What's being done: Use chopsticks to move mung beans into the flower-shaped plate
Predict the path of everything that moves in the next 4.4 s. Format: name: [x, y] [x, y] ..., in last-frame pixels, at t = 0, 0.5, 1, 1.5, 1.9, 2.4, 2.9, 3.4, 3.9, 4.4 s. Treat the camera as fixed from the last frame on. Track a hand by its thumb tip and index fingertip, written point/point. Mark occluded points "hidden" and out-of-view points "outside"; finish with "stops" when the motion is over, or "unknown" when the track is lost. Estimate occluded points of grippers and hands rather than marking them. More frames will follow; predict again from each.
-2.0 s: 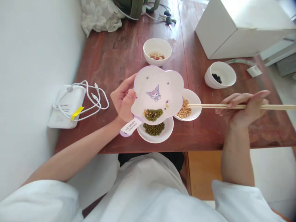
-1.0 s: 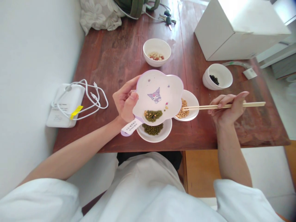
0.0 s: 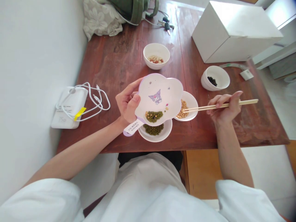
pair of wooden chopsticks: [221, 106] [218, 106] [218, 107] [217, 108] [216, 107] [223, 107] [214, 101] [213, 112] [220, 117] [227, 116]
right hand: [242, 92]/[216, 109] [240, 91]/[215, 108] [240, 91]/[215, 108] [238, 92]/[213, 109] [237, 92]/[213, 109] [251, 100]/[222, 111] [293, 93]/[217, 107] [269, 113]/[206, 117] [248, 119]/[200, 120] [203, 113]/[196, 122]

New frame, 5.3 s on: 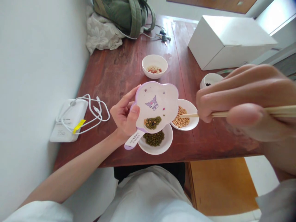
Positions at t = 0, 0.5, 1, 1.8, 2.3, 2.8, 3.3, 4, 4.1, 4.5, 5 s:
flower-shaped cartoon plate: [156, 107] [156, 107] [157, 100] [190, 78] [185, 85] [186, 83] [185, 84] [183, 85] stops
pair of wooden chopsticks: hidden hidden [209, 108] [244, 81] [224, 97] [227, 97] [221, 99] [219, 100] stops
left hand: [138, 105]/[140, 91] [134, 104]/[139, 90] [132, 98]/[139, 88] [182, 81]/[180, 80] [175, 79]/[177, 81] [171, 73]/[178, 74] [168, 75]/[177, 77] [168, 73]/[174, 79] [168, 74]/[174, 78] [168, 75]/[175, 77] [164, 75]/[173, 75]

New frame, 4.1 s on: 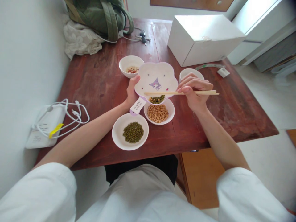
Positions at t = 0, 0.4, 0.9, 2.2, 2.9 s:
right hand: [182, 88]/[179, 93] [182, 88]/[178, 94] [184, 86]/[178, 94] [187, 86]/[177, 93] [188, 83]/[179, 92]

